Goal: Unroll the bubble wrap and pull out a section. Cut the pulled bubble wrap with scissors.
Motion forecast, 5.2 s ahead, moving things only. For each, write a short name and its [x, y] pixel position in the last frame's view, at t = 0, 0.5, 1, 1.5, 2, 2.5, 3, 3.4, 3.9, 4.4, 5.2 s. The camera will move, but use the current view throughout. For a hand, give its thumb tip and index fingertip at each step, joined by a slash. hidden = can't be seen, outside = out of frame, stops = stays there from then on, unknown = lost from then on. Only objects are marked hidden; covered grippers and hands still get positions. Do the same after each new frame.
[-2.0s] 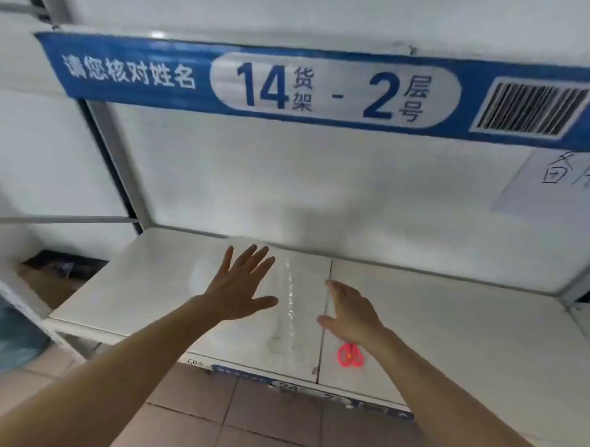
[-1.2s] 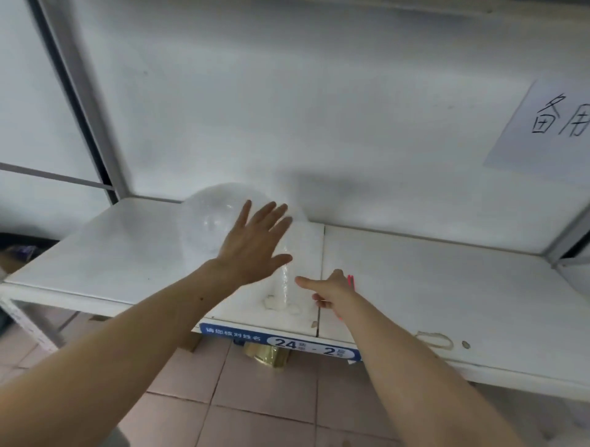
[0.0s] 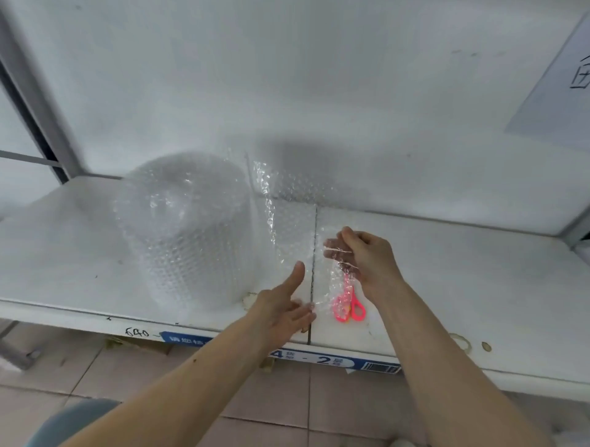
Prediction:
roll of clear bubble wrap: [189, 230] [186, 235] [175, 220] [180, 218] [181, 214] [183, 212] [181, 215] [182, 215] [183, 221] [184, 217] [182, 214]
pink scissors: [348, 298] [348, 298] [348, 298] [348, 298] [348, 298] [348, 298] [349, 294] [350, 298] [369, 298] [361, 271] [335, 276]
left hand: [307, 266]/[297, 290] [265, 249]/[256, 277] [198, 229]/[204, 263] [293, 243]/[300, 273] [291, 263]/[287, 263] [303, 260]/[305, 256] [285, 250]/[295, 246] [287, 249]/[296, 246] [312, 244]/[298, 228] [305, 230]/[293, 216] [300, 225]/[292, 214]
right hand: [342, 230]/[335, 237] [371, 228]/[367, 231] [375, 252]/[370, 253] [376, 236]/[370, 242] [373, 237]/[364, 244] [375, 232]/[359, 244] [336, 304]/[356, 312] [345, 310]/[364, 318] [365, 318]/[373, 325] [347, 280]/[340, 290] [329, 283]/[313, 316]

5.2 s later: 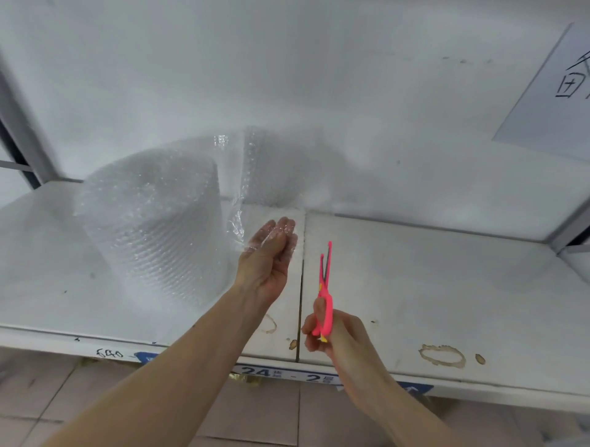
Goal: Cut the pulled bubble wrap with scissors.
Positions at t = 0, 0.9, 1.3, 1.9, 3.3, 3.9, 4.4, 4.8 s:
left hand: [287, 235]/[280, 223] [304, 246]/[285, 222] [296, 238]/[284, 227] [306, 255]/[282, 233] [305, 252]/[272, 229] [304, 254]/[263, 230] [304, 256]/[265, 233] [301, 254]/[261, 232]
right hand: [318, 300]/[302, 334] [311, 293]/[301, 324] [312, 291]/[302, 323] [315, 291]/[307, 324] [308, 295]/[303, 324] stops

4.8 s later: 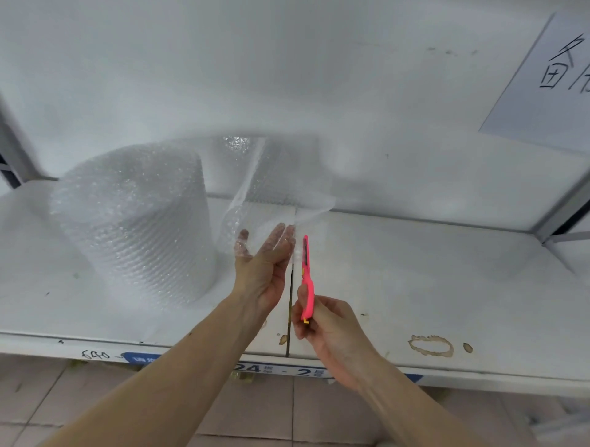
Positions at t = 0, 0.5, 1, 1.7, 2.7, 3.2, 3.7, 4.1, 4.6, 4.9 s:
left hand: [290, 249]/[249, 227] [293, 252]/[253, 230] [291, 250]/[251, 228] [286, 247]/[245, 225] [286, 248]/[249, 227] [291, 251]/[252, 227] [295, 254]/[256, 228] [298, 255]/[260, 227] [300, 245]/[266, 229] [299, 249]/[271, 234]
right hand: [295, 286]/[290, 313] [303, 278]/[294, 311] [296, 287]/[289, 316] [295, 291]/[286, 322] [295, 289]/[285, 320] [299, 284]/[290, 317] [301, 281]/[293, 314] [303, 281]/[297, 312] [305, 282]/[297, 311] [305, 276]/[298, 310]

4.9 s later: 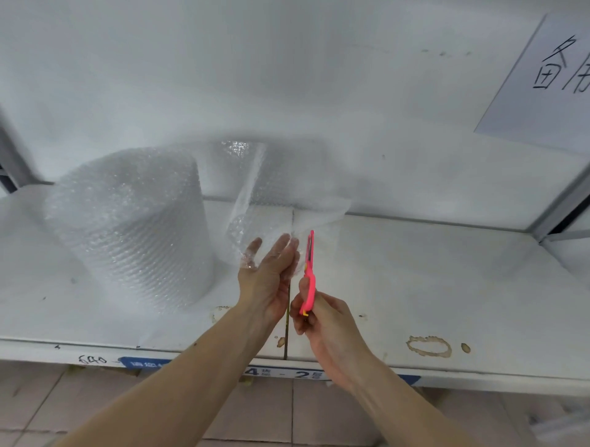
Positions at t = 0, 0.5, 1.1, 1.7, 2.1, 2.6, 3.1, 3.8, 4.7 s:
pink scissors: [309, 273] [309, 271] [311, 270] [315, 268] [320, 264] [324, 261] [328, 256] [332, 249] [339, 240]
left hand: [296, 251]/[267, 237] [297, 253]/[268, 237] [299, 253]/[268, 237] [301, 256]/[271, 235] [304, 260]/[274, 236] [305, 263]/[276, 237] [309, 266]/[280, 237] [311, 251]/[305, 265] [324, 183]/[273, 203]
right hand: [301, 279]/[294, 312] [301, 274]/[293, 308] [304, 273]/[295, 306] [308, 272]/[298, 301] [313, 267]/[302, 295] [314, 263]/[306, 291] [318, 258]/[309, 283] [320, 254]/[311, 281] [327, 260]/[320, 278]

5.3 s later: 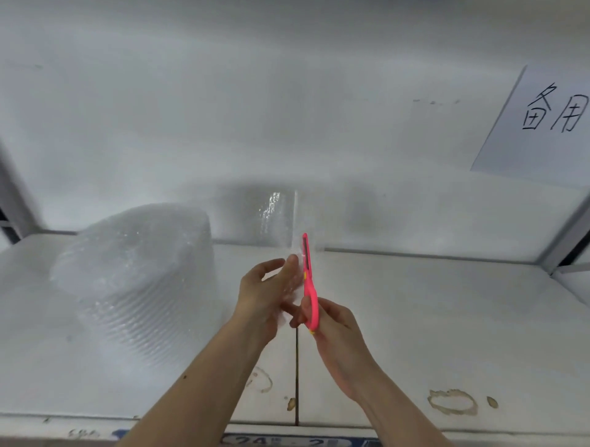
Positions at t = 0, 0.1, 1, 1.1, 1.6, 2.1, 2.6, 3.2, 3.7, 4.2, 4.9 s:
pink scissors: [309, 281] [308, 283] [320, 287] [319, 287] [320, 289] [320, 289] [326, 285] [330, 283] [333, 283] [331, 284] [337, 281]
left hand: [297, 256]/[288, 265] [294, 264]/[282, 264] [295, 291]/[294, 263] [295, 295]/[292, 261] [305, 281]/[296, 252] [303, 287]/[294, 253] [308, 295]/[301, 258] [311, 302]/[309, 265] [302, 301]/[314, 252] [301, 303]/[313, 254] [302, 311]/[320, 263]
right hand: [298, 292]/[286, 323] [299, 296]/[291, 326] [311, 298]/[300, 326] [309, 299]/[299, 325] [313, 301]/[303, 328] [312, 301]/[301, 326] [316, 296]/[307, 321] [318, 292]/[314, 317] [324, 293]/[317, 320] [322, 295]/[314, 317] [323, 290]/[323, 317]

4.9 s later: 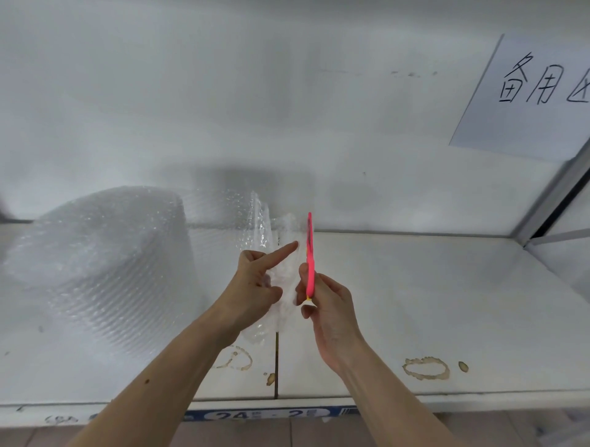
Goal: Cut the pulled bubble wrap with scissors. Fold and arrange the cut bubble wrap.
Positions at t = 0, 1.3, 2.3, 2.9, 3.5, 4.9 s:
roll of clear bubble wrap: [107, 271] [108, 270] [116, 272] [110, 273] [121, 273] [133, 271]
pink scissors: [311, 257] [316, 257] [346, 287] [331, 289] [377, 334] [378, 329]
left hand: [279, 289]/[296, 241] [273, 297]/[302, 250] [272, 285]/[269, 253] [250, 285]/[267, 282] [324, 338]/[297, 316] [345, 361]/[338, 366]
right hand: [297, 266]/[297, 293] [304, 263]/[305, 288] [332, 287]/[320, 298] [322, 291]/[312, 307] [376, 344]/[401, 349] [350, 339]/[357, 356]

